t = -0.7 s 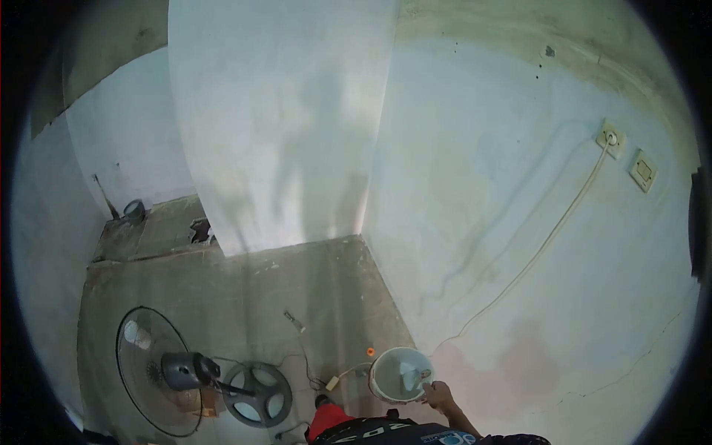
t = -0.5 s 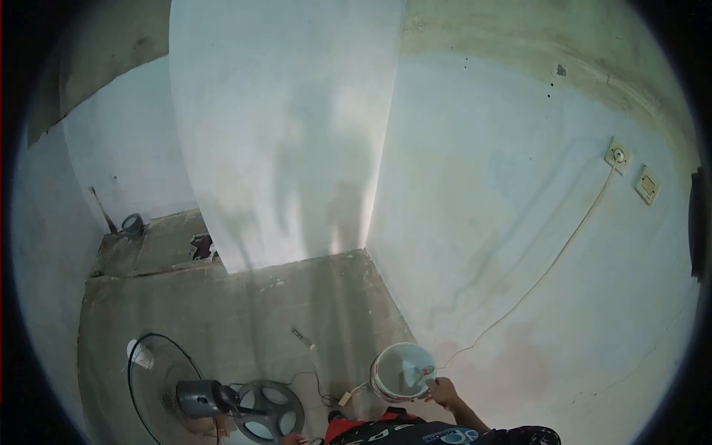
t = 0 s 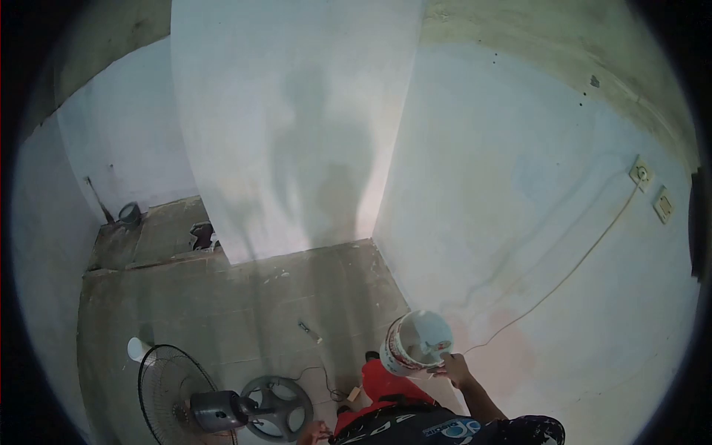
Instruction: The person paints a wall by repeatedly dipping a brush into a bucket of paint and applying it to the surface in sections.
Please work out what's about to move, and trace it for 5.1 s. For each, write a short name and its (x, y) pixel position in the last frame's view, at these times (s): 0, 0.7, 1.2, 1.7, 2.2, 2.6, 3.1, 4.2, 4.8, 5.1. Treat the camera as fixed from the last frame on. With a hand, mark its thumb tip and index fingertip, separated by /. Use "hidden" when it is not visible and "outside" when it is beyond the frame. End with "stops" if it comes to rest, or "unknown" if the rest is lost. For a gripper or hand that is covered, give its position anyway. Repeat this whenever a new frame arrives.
white paint bucket: (418, 342) (386, 277) (380, 246) (363, 242) (294, 221) (268, 220) (275, 212) (319, 183) stops
wide paintbrush: (431, 348) (399, 283) (390, 246) (374, 244) (303, 222) (279, 222) (285, 215) (319, 189) (324, 189) (332, 191)
left hand: (322, 423)/(322, 425) (316, 387)/(317, 389) (281, 314)/(282, 316) (278, 330)/(278, 335) (250, 222)/(253, 230) (245, 217)/(245, 225) (259, 210)/(256, 216) (309, 179)/(302, 182) stops
right hand: (442, 351)/(436, 357) (403, 272)/(401, 288) (396, 247)/(395, 256) (379, 244)/(380, 252) (309, 223)/(310, 232) (284, 223)/(287, 233) (292, 214)/(293, 224) (320, 191)/(318, 189) (333, 193)/(333, 189) (347, 196)/(349, 192)

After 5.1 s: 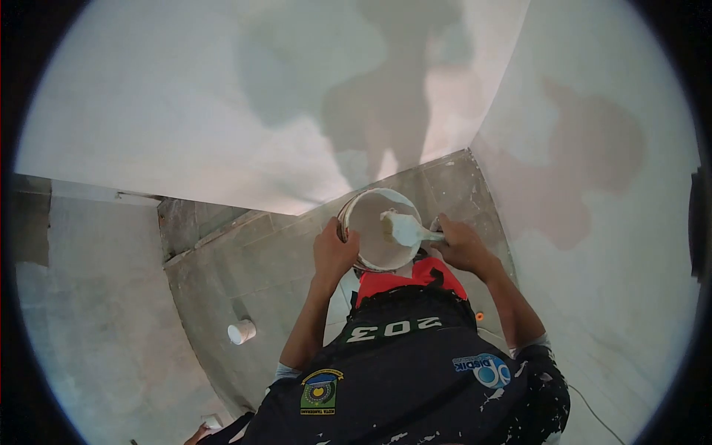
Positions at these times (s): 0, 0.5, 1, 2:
wide paintbrush: (408, 230) (384, 230) (380, 228) (416, 239)
right hand: (437, 243)/(440, 228) (409, 239)/(403, 221) (389, 240)/(380, 222) (449, 248)/(447, 254)

